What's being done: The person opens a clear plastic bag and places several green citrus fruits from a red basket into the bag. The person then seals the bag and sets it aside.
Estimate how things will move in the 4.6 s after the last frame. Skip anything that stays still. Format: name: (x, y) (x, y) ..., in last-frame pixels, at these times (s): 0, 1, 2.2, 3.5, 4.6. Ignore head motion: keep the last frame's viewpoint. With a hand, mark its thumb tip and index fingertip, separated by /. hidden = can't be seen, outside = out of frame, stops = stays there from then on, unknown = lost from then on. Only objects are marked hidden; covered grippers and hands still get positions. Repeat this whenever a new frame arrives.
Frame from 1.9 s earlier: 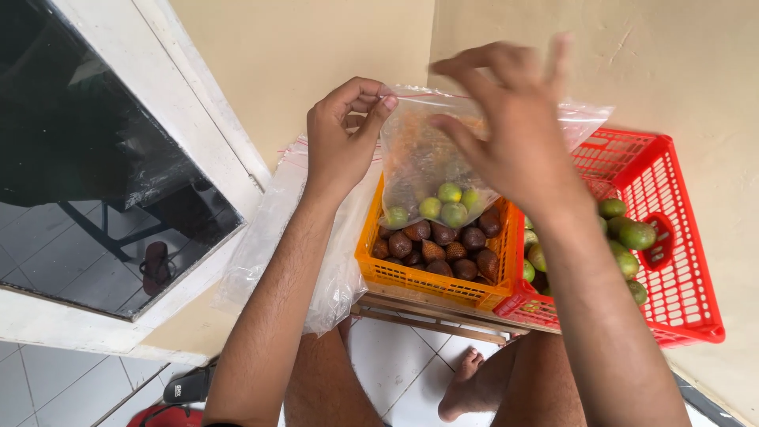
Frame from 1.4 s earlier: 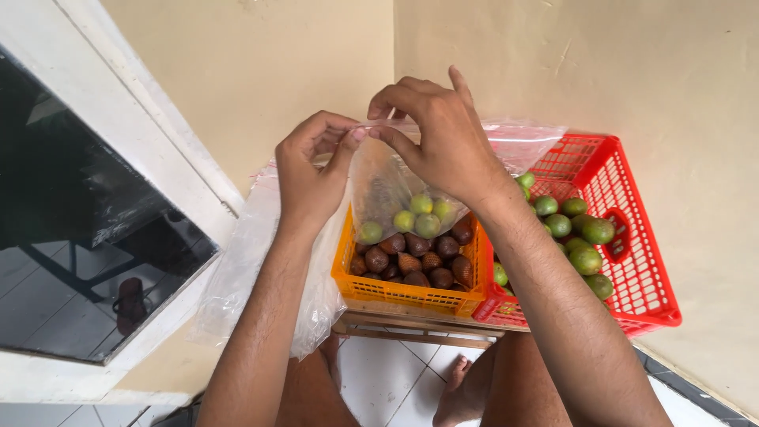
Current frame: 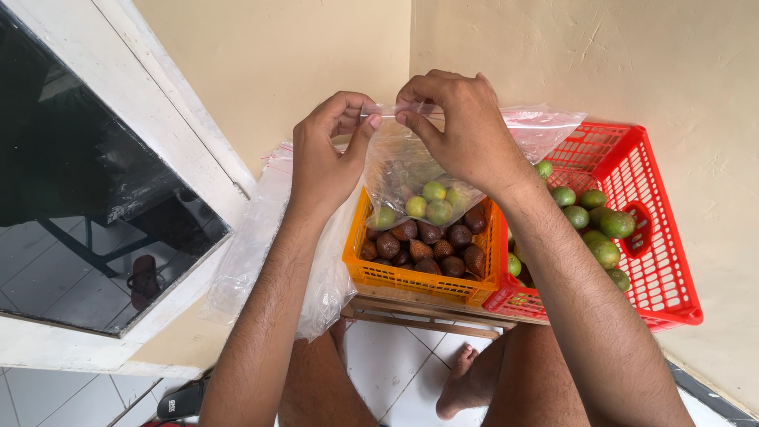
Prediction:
left hand: (375, 116)/(377, 115) (370, 114)/(371, 116) (391, 122)/(390, 121) (417, 137)/(411, 123) (429, 131)/(431, 134)
right hand: (400, 116)/(400, 115) (425, 111)/(435, 112) (414, 122)/(412, 119) (430, 130)/(430, 127) (464, 129)/(465, 128)

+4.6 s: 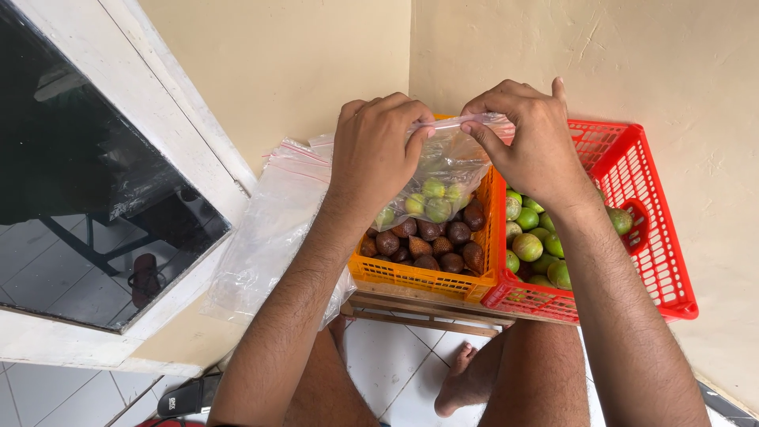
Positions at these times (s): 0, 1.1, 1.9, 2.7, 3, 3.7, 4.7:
left hand: (427, 127)/(429, 130) (452, 127)/(448, 135) (452, 132)/(453, 133) (426, 148)/(426, 118) (353, 138)/(355, 143) (329, 146)/(314, 142) (338, 166)/(346, 166)
right hand: (462, 125)/(463, 124) (462, 132)/(468, 126) (494, 132)/(498, 125) (534, 120)/(538, 116) (553, 106)/(556, 105) (547, 134)/(544, 126) (534, 147)/(517, 133)

